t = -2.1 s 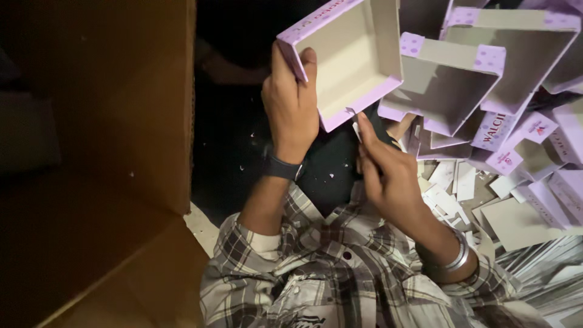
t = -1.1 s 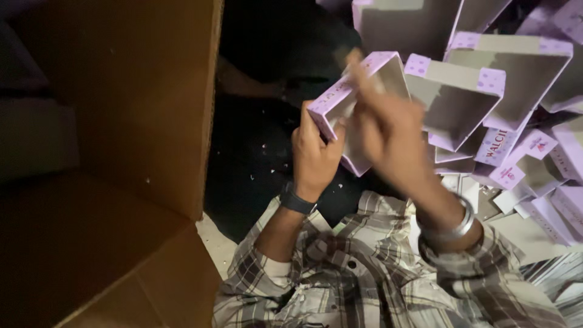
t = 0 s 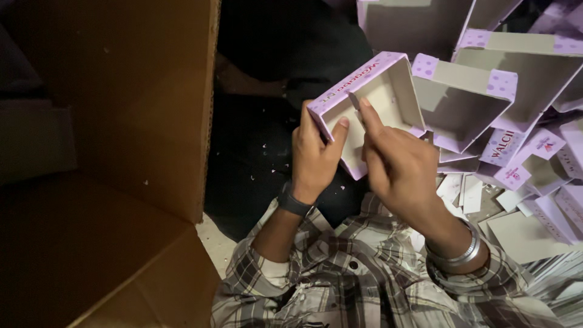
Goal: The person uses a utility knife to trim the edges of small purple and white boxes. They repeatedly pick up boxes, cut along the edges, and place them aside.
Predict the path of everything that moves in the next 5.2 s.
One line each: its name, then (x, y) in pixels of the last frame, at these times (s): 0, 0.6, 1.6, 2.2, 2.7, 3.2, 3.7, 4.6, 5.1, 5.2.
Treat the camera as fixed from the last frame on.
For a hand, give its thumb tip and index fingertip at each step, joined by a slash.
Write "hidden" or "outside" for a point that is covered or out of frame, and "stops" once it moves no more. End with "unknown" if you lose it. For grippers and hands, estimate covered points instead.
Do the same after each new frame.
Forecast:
utility knife: (359, 111) (368, 111) (357, 101) (355, 92) (354, 90) (363, 84) (359, 84) (355, 84) (405, 89) (419, 100)
left hand: (345, 118)/(333, 107) (343, 118)/(331, 105) (344, 119)/(332, 106) (345, 118)/(329, 103) (345, 117)/(330, 103) (347, 117)/(330, 104) (343, 121)/(326, 102) (348, 115)/(332, 95) stops
right hand: (371, 140)/(362, 98) (378, 140)/(374, 94) (375, 139)/(362, 90) (376, 136)/(360, 82) (371, 136)/(360, 84) (384, 129)/(365, 74) (385, 133)/(363, 77) (376, 131)/(365, 74) (410, 112)/(399, 71) (414, 118)/(414, 81)

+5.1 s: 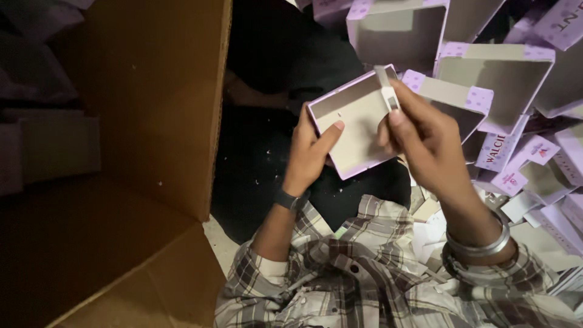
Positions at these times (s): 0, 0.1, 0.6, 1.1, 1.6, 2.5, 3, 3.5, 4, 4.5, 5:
utility knife: (390, 97) (403, 105) (397, 104) (391, 123) outside (471, 117) (400, 109) (411, 119) (353, 134) (355, 140) (370, 154)
small purple and white box: (357, 123) (358, 122) (352, 131) (362, 158) hidden hidden hidden hidden hidden hidden hidden
small purple and white box: hidden hidden hidden hidden hidden outside (348, 123) (338, 92) (351, 87) (353, 97) (346, 94)
left hand: (339, 124)/(331, 111) (337, 126)/(330, 109) (329, 132)/(328, 109) (330, 127)/(327, 125) (236, 63)/(248, 64) outside (359, 97)/(358, 55) (315, 102)/(309, 90) (322, 91)/(312, 88) (326, 94)/(315, 83) (316, 95)/(305, 84)
right hand: (395, 116)/(385, 81) (400, 121)/(398, 89) (400, 119)/(396, 85) (380, 138)/(370, 103) outside (454, 121)/(458, 106) (378, 117)/(388, 80) (407, 120)/(405, 102) (365, 142)/(361, 107) (364, 150)/(359, 118) (385, 177)/(373, 138)

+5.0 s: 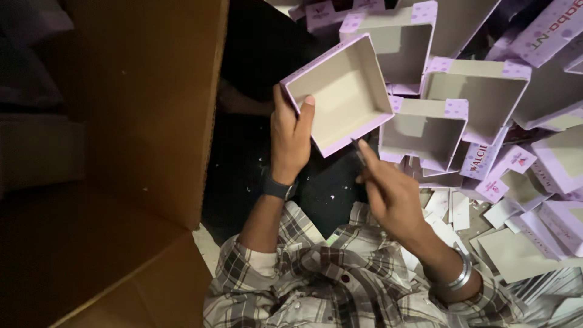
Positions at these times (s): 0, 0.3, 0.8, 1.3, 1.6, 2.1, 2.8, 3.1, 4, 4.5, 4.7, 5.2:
utility knife: (360, 155) (358, 162) (364, 161) (359, 154) (361, 158) (353, 155) (386, 168) (368, 122) (330, 71) (343, 108) (341, 108) (346, 111)
small purple and white box: (338, 95) (339, 93) (339, 92) (338, 91) (339, 92) (341, 94) (342, 99) (351, 120) (356, 118) stops
left hand: (309, 94)/(299, 83) (310, 96)/(300, 83) (310, 95)/(298, 83) (311, 98)/(297, 84) (312, 97)/(297, 84) (315, 97)/(302, 83) (313, 99)/(300, 84) (332, 130)/(318, 109) (335, 131)/(324, 108) (337, 128)/(323, 108) (336, 128)/(323, 109) (340, 132)/(326, 113)
right hand: (374, 177)/(363, 139) (367, 184)/(360, 148) (369, 182)/(363, 144) (369, 178)/(360, 140) (369, 179)/(362, 141) (362, 184)/(359, 142) (397, 177)/(382, 140) (376, 149)/(374, 104) (356, 112)/(342, 57) (357, 143)/(345, 100) stops

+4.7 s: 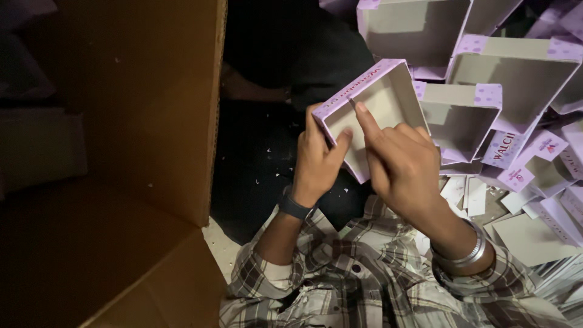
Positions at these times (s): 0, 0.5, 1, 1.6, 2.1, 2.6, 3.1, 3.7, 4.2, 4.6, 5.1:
utility knife: (355, 109) (361, 112) (365, 112) (363, 108) (357, 102) (465, 98) (443, 113) (425, 125) (402, 129) (401, 84) (399, 131)
small purple and white box: (373, 117) (375, 117) (374, 119) (375, 120) (375, 118) (367, 130) outside hidden hidden hidden hidden
small purple and white box: hidden hidden hidden hidden hidden hidden hidden outside outside (332, 89) (350, 97)
left hand: (349, 128)/(335, 107) (353, 132)/(338, 112) (352, 131)/(337, 109) (352, 133)/(336, 109) (351, 133)/(336, 110) (339, 136)/(330, 112) (308, 113)/(310, 89) outside outside (383, 145)/(371, 129) (318, 97)/(304, 92)
right hand: (371, 146)/(359, 104) (374, 148)/(363, 105) (377, 145)/(370, 101) (376, 146)/(370, 99) (376, 148)/(365, 100) (444, 119)/(454, 83) outside (404, 138)/(398, 131) (377, 135)/(371, 123) (373, 93)/(386, 53) (398, 145)/(400, 111)

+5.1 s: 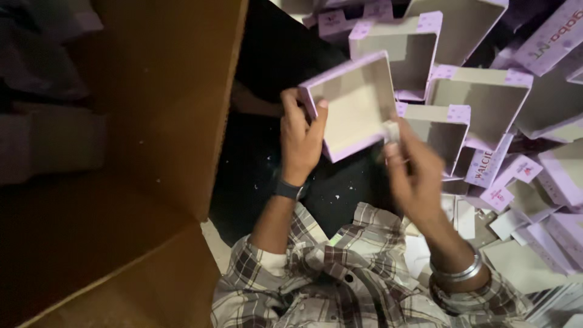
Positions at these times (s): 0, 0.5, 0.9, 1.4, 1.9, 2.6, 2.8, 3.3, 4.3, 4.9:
utility knife: (392, 135) (353, 148) (362, 140) (373, 165) (364, 165) (368, 172) (368, 171) (363, 167) (385, 141) (339, 97)
small purple and white box: (351, 106) (354, 105) (353, 102) (350, 109) (349, 107) (350, 109) (350, 109) (349, 110) (358, 125) (364, 128)
left hand: (323, 104)/(311, 100) (324, 107)/(310, 92) (325, 108)/(313, 96) (320, 111)/(304, 92) (320, 109)/(303, 90) (319, 111)/(303, 90) (320, 110)/(304, 89) (320, 109)/(305, 90) (337, 132)/(322, 116) (342, 145)/(326, 120)
right hand: (390, 148)/(392, 118) (370, 164)/(362, 130) (374, 167)/(367, 132) (383, 190)/(379, 156) (376, 197)/(366, 161) (377, 196)/(371, 162) (376, 196)/(371, 161) (374, 194)/(367, 159) (393, 169)/(392, 132) (360, 135)/(346, 95)

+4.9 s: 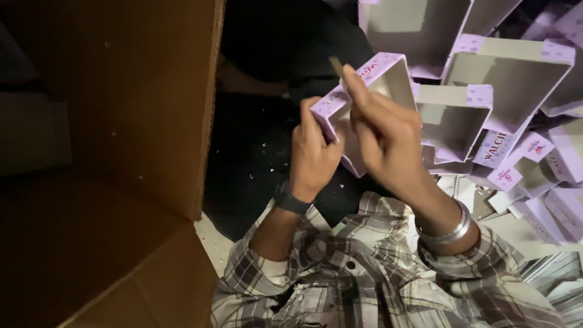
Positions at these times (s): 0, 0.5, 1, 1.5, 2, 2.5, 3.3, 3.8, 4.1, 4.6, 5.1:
utility knife: (341, 75) (370, 91) (359, 102) (363, 111) (364, 108) (416, 130) (441, 102) outside outside (425, 121) (415, 123)
small purple and white box: (366, 108) (366, 112) (369, 111) (370, 115) (370, 113) (361, 118) (369, 170) outside hidden hidden hidden
left hand: (342, 126)/(324, 100) (346, 124)/(328, 103) (349, 122)/(331, 101) (349, 121)/(331, 100) (348, 122)/(329, 99) (342, 122)/(326, 102) (348, 159)/(350, 123) (292, 76)/(306, 78) (285, 27)/(290, 26) (32, 98)/(20, 97) (62, 99)/(52, 103)
right hand: (364, 117)/(350, 72) (384, 125)/(376, 81) (374, 143)/(363, 102) (376, 144)/(370, 105) (376, 144)/(367, 102) (413, 134)/(405, 92) (403, 121)/(404, 96) outside outside (403, 127)/(404, 119) (397, 133)/(394, 119)

